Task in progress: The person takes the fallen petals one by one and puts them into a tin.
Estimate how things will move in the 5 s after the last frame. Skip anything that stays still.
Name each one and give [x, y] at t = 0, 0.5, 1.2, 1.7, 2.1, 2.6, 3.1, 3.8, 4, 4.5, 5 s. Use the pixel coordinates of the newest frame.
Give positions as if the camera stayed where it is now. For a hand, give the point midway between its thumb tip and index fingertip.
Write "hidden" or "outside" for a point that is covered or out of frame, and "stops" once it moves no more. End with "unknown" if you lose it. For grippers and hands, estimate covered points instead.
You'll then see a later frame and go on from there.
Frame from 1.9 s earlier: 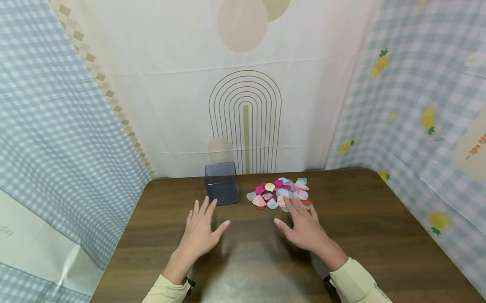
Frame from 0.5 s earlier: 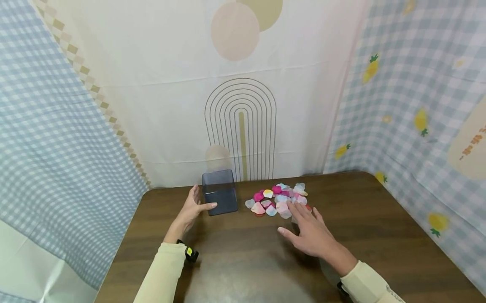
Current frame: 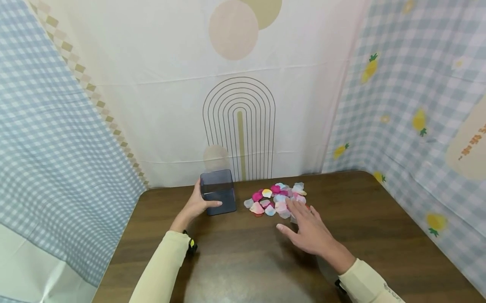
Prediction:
pale white-blue petals: hidden hidden hidden hidden [297, 214] [297, 214] [298, 212] [300, 210] [299, 210] [294, 207] [278, 208]

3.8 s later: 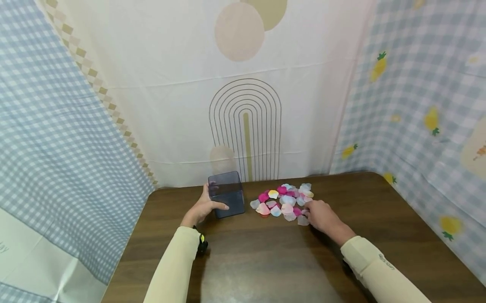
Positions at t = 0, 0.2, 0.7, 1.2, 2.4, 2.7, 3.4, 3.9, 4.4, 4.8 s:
pale white-blue petals: [306, 211] [305, 211] [300, 208] [284, 208] [242, 185] [232, 184] [227, 188] [227, 188] [225, 206] [225, 206]
right hand: [305, 213] [305, 214] [301, 209] [283, 206] [244, 184] [233, 184] [229, 187] stops

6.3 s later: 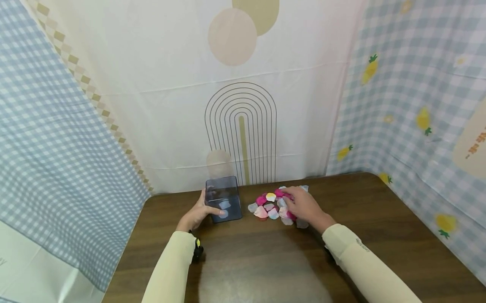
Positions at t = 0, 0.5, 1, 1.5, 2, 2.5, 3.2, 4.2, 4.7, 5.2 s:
magenta and pale blue petals: [272, 210] [272, 210] [272, 210] [270, 210] [270, 209] [270, 207] [270, 206] [254, 204] [245, 196] [233, 190]
right hand: [283, 194] [282, 201] [272, 211] [270, 209] [270, 209] [272, 209] [274, 209] [255, 206] [247, 198] [235, 190]

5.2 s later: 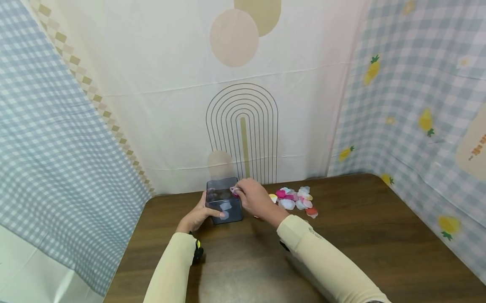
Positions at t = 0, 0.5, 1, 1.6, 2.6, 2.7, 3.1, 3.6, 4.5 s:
magenta and pale blue petals: [235, 191] [228, 189] [223, 192] [222, 194] [228, 214] stops
right hand: [236, 192] [229, 191] [225, 193] [224, 195] [222, 195] [222, 195] [224, 192] [224, 190] [277, 197]

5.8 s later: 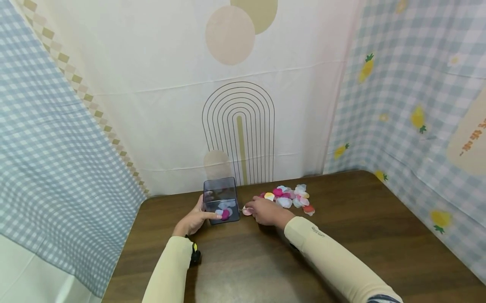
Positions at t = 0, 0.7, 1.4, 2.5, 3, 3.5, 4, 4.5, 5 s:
light pink petals: [248, 210] [249, 211] [253, 206] [256, 205] [248, 201] [230, 190] [224, 185] [218, 189] [216, 192]
right hand: [250, 212] [255, 212] [257, 207] [259, 203] [251, 199] [234, 189] [229, 184] [222, 187] [220, 191]

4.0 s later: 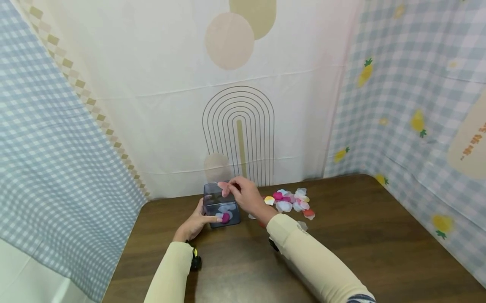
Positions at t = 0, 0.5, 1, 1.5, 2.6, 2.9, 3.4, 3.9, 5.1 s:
light pink petals: [224, 188] [218, 192] [215, 195] [215, 196] [218, 198] [228, 210] stops
right hand: [229, 187] [222, 190] [220, 194] [220, 194] [220, 193] [220, 193] [220, 193] [220, 190] [278, 207]

